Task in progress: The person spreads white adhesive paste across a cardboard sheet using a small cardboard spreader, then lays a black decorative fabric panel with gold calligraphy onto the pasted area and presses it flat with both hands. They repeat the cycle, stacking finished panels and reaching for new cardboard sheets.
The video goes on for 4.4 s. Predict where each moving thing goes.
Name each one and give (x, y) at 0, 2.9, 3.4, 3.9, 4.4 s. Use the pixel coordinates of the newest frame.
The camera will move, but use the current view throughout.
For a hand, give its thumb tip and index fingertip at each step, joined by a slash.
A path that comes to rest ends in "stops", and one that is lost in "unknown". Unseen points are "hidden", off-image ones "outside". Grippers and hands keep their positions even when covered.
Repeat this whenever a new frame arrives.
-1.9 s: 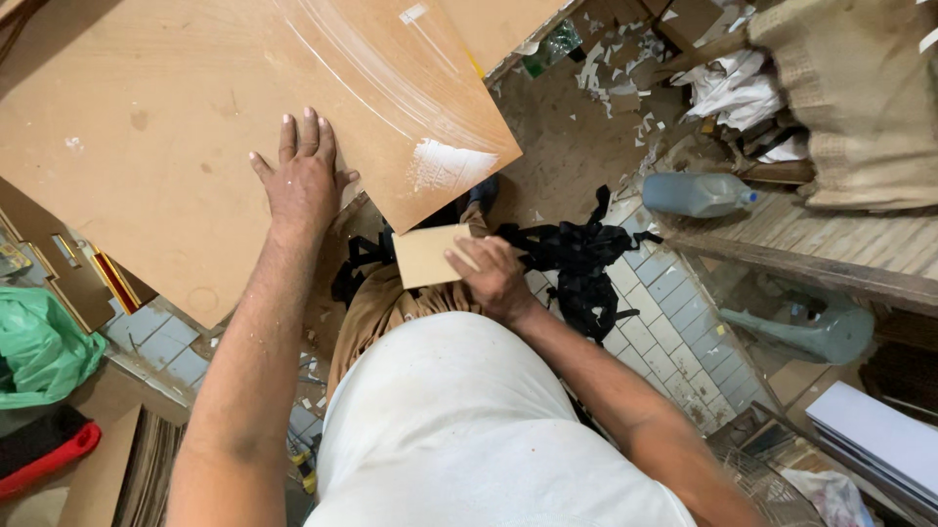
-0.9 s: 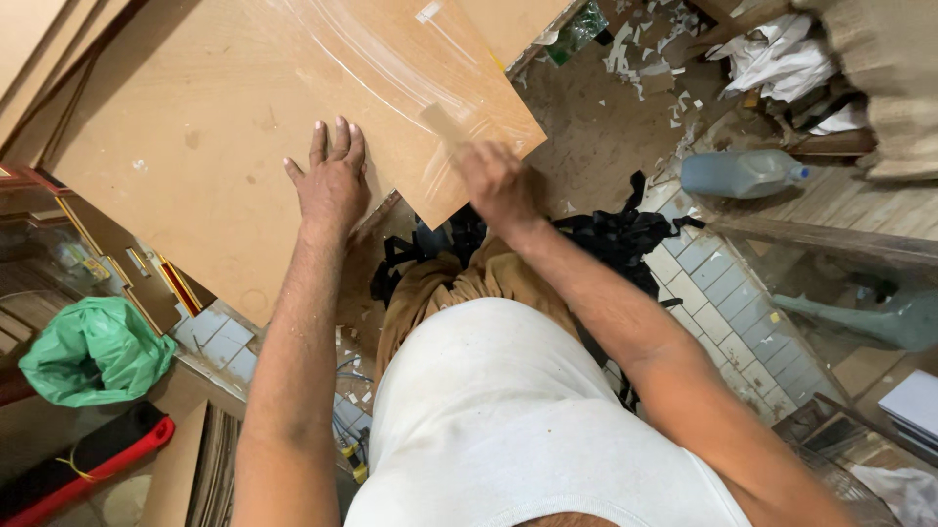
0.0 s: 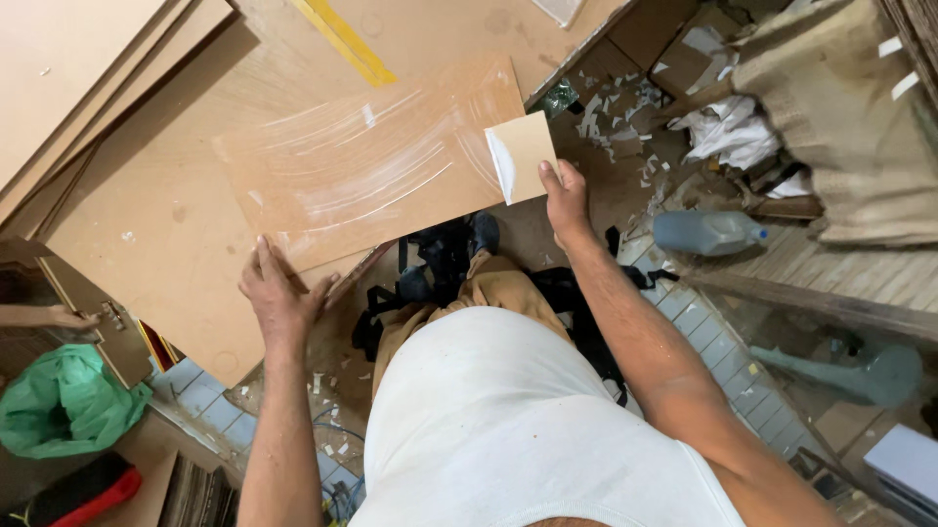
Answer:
small cardboard spreader: (522, 157) (511, 8) stops
rectangular cardboard sheet: (374, 164) (309, 176) stops
left hand: (334, 278)/(261, 242) (411, 241)/(407, 258) (413, 203)/(416, 216) outside outside
right hand: (543, 159)/(534, 164) outside outside unknown

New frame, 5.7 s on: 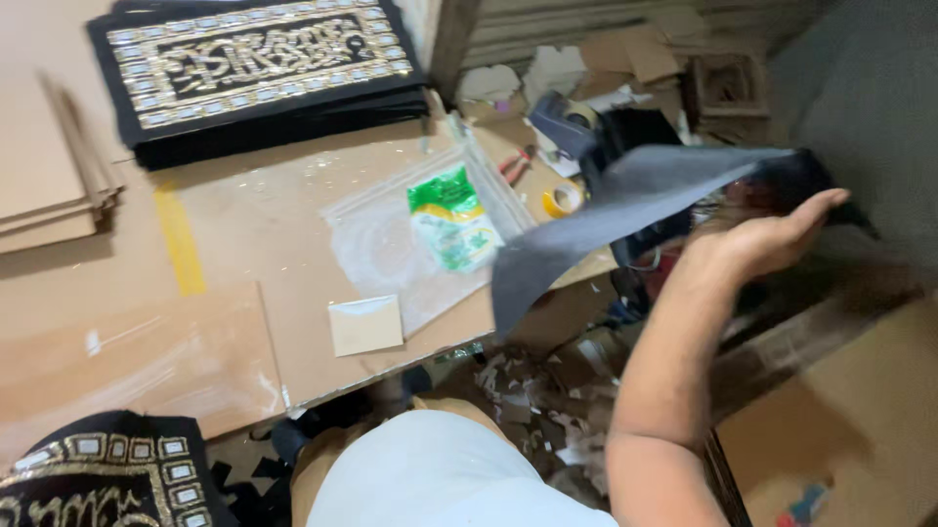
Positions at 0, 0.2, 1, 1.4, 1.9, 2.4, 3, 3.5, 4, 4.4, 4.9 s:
black fabric panel with gold calligraphy: outside outside outside outside outside outside outside (108, 421) (110, 410) (96, 409) (90, 409)
black fabric panel with gold calligraphy: (667, 198) (634, 171) (614, 191) stops
right hand: (831, 194)/(822, 178) (732, 75)/(732, 76) (41, 488)/(14, 475) outside outside outside (283, 424)/(288, 417) (266, 300)/(275, 297) (264, 290)/(273, 285) (252, 286)/(261, 277) (247, 280)/(256, 271)

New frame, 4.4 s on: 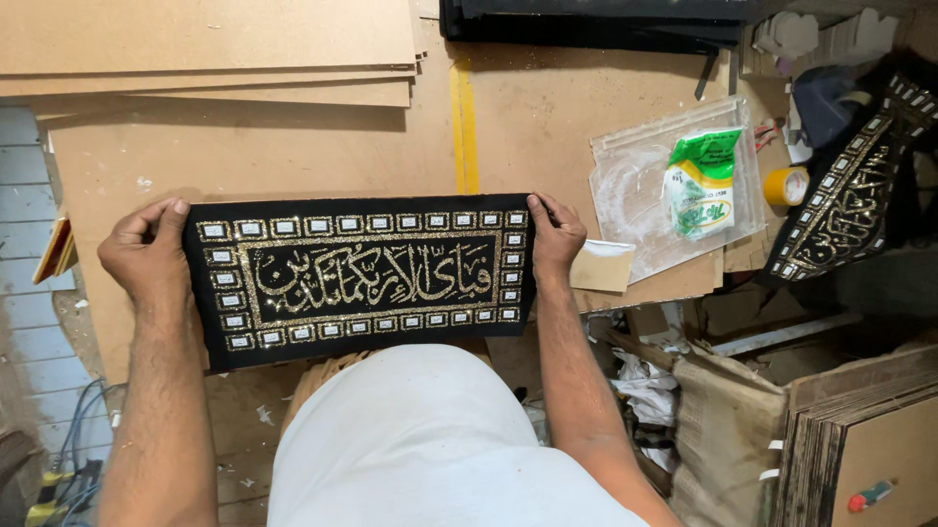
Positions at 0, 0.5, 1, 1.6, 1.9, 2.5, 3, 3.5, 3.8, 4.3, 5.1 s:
black fabric panel with gold calligraphy: (366, 275) (368, 275) (365, 277) (367, 284) (363, 279) (351, 248) (388, 240) (378, 246) (365, 258) (368, 260) (360, 263)
left hand: (182, 202)/(173, 199) (177, 205)/(170, 201) (178, 208)/(176, 210) (183, 208)/(180, 208) (196, 232)/(191, 241) (164, 239)/(158, 239) (150, 224)/(183, 216) (154, 230)/(184, 219) (174, 240)/(164, 243) (303, 263)/(240, 218) (391, 266)/(350, 202)
right hand: (531, 200)/(537, 192) (537, 196)/(544, 187) (545, 198)/(547, 192) (543, 196)/(539, 202) (539, 237)/(531, 239) (556, 219)/(536, 214) (552, 216)/(531, 215) (552, 215)/(532, 214) (549, 218)/(543, 222) (462, 255)/(495, 211) (396, 277)/(427, 207)

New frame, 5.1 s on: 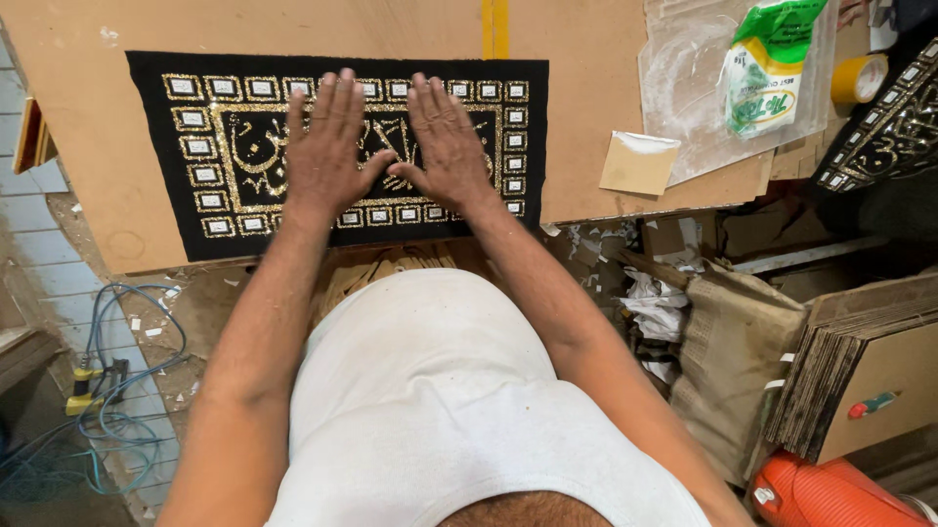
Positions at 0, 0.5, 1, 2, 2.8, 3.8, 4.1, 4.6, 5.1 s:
small cardboard spreader: (639, 162) (639, 162) (639, 162) (639, 162) (639, 162) (646, 160) (641, 157) (646, 153) (705, 205)
black fabric panel with gold calligraphy: (352, 151) (352, 154) (359, 172) (427, 127) outside outside stops
left hand: (386, 153)/(336, 72) (326, 165)/(253, 108) (378, 267)/(336, 183) (443, 197)/(449, 157) (338, 226)/(282, 206) outside outside outside (327, 78)/(326, 52)
right hand: (392, 164)/(426, 81) (428, 156)/(469, 92) (441, 257)/(454, 176) (474, 159)/(468, 163) outside (632, 166)/(672, 172) (587, 177)/(648, 195) (607, 169)/(625, 179) (667, 231)/(672, 227)

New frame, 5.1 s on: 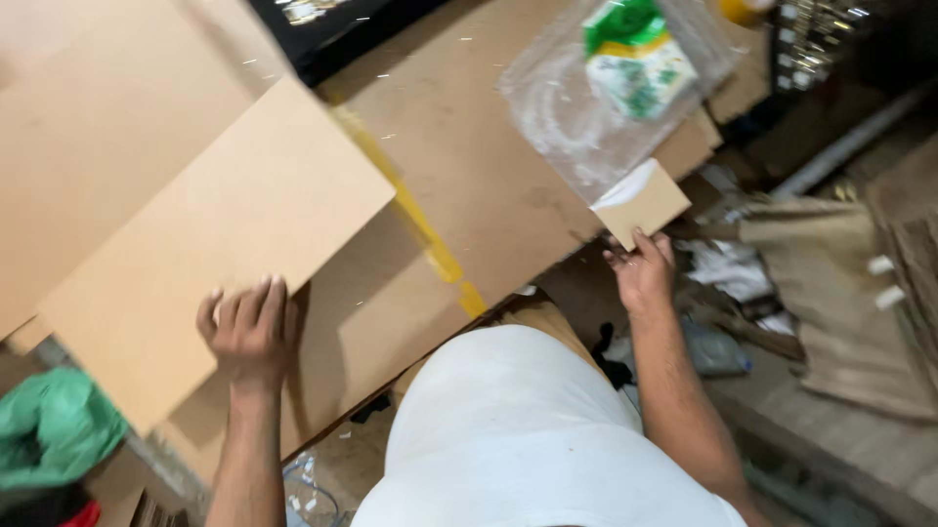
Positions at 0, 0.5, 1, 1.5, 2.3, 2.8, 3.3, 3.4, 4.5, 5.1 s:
small cardboard spreader: (640, 203) (761, 147) (699, 60) (682, 66) (680, 87) (646, 134) (562, 295) (550, 308) (331, 434) (473, 402)
rectangular cardboard sheet: (217, 252) (350, 262) (444, 217) (444, 217) (444, 217) (444, 217) (347, 295) (341, 299) (358, 342) (367, 361)
left hand: (291, 297)/(281, 283) (421, 308)/(410, 304) (697, 45)/(674, 47) (694, 66)/(647, 64) (730, 10)/(700, 6) (375, 273)/(378, 257) (267, 333)/(245, 311) (265, 335)/(241, 313) (308, 371)/(277, 336) (366, 411)/(352, 412)
right hand: (637, 232)/(641, 225) (759, 180)/(747, 175) (690, 84)/(686, 72) (665, 93)/(661, 80) (667, 106)/(664, 102) (663, 161)/(640, 138) (579, 300)/(562, 286) (568, 311)/(552, 297) (368, 416)/(359, 409) (499, 395)/(495, 381)

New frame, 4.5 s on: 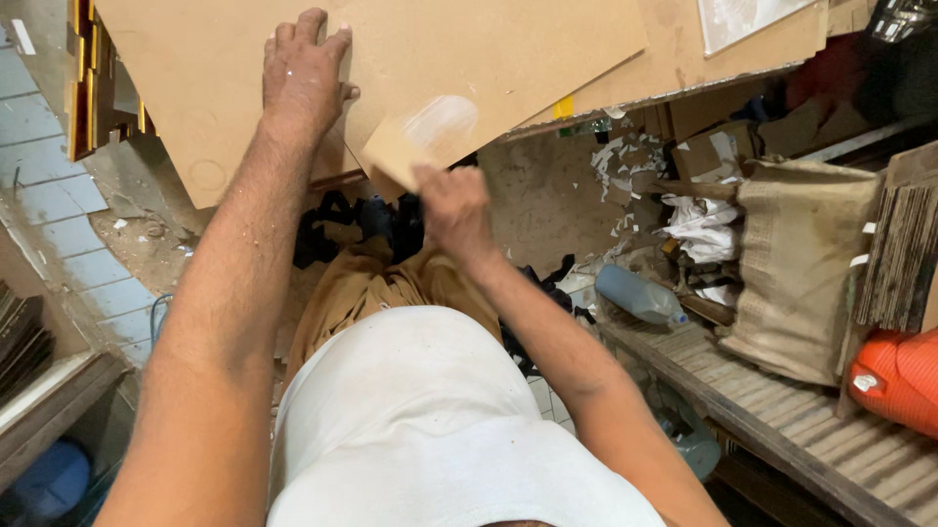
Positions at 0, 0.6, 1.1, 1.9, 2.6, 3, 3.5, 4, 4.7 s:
small cardboard spreader: (399, 154) (559, 181) (523, 190) (498, 169) (601, 206) (660, 119) (598, 117) (633, 81) (406, 200)
rectangular cardboard sheet: (469, 51) (448, 100) (477, 103) (483, 85) (502, 86) (527, 83) (516, 76) (496, 95) (484, 114)
left hand: (363, 89)/(351, 10) (405, 180)/(381, 181) (400, 132)/(391, 52) (401, 132)/(391, 55) (451, 186)/(439, 155) (354, 116)/(336, 74) (355, 144)/(347, 66) (364, 149)/(335, 47) (366, 133)/(331, 90)
right hand: (423, 172)/(417, 158) (564, 206)/(559, 194) (528, 224)/(525, 200) (501, 186)/(502, 185) (610, 222)/(603, 212) (673, 134)/(660, 127) (614, 138)/(606, 117) (630, 104)/(635, 94) (432, 218)/(429, 213)

